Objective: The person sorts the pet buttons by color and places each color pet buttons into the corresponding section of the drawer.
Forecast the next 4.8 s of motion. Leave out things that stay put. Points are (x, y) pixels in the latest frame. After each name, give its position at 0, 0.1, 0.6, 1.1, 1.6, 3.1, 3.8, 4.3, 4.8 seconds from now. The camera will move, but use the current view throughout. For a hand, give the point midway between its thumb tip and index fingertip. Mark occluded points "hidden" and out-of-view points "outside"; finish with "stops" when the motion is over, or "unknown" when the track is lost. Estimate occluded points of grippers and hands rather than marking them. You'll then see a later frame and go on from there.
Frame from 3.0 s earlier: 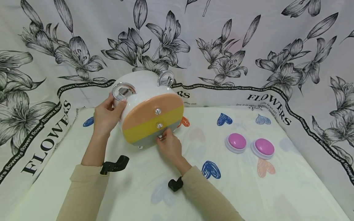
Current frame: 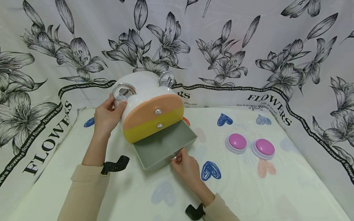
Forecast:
right hand: (171, 160) (171, 160) (172, 164) (174, 167) (175, 167) (231, 138) (237, 140) (236, 142) (233, 138)

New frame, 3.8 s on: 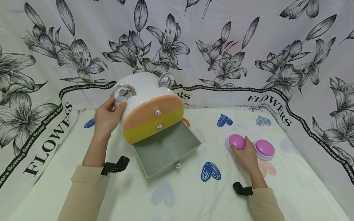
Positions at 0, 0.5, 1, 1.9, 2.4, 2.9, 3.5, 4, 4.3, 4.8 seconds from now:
pink pet button: (236, 143) (236, 143) (233, 141) (214, 130) (199, 132) (182, 137) (167, 143) (163, 145) stops
right hand: (236, 141) (236, 142) (233, 139) (213, 129) (197, 131) (178, 136) (164, 142) (160, 144) stops

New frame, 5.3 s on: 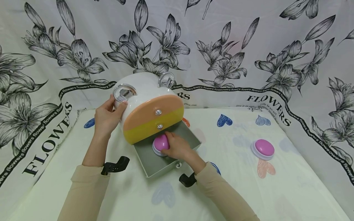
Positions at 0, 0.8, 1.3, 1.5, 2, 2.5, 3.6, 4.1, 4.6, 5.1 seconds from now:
pink pet button: (263, 149) (263, 149) (263, 149) (263, 149) (263, 149) (262, 148) (264, 148) (259, 146) (245, 138) (226, 133)
right hand: (159, 142) (181, 135) (209, 132) (222, 133) (250, 134) (262, 139) (265, 150) (262, 146) (246, 138) (226, 133)

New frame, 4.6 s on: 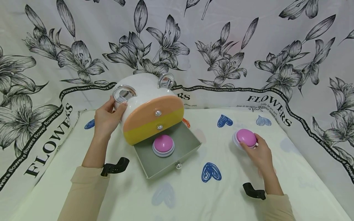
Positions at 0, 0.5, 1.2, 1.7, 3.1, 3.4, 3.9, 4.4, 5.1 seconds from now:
pink pet button: (245, 139) (226, 133) (196, 136) (184, 141) (175, 147) (174, 148) stops
right hand: (246, 138) (226, 134) (195, 135) (182, 140) (172, 147) (171, 147) (172, 148) (172, 148) (173, 141)

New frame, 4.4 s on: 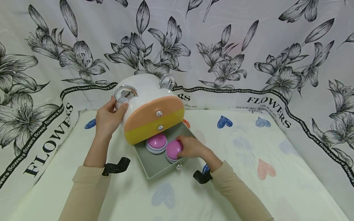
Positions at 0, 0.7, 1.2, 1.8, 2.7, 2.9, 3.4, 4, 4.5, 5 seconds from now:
gray-green drawer: (167, 150) (167, 150) (167, 150) (167, 150) (167, 150) (166, 148) (164, 145) (161, 142) (159, 138) (157, 138)
right hand: (173, 148) (174, 141) (185, 149) (180, 165) (174, 168) (173, 166) (170, 158) (164, 149) (159, 143) (157, 141)

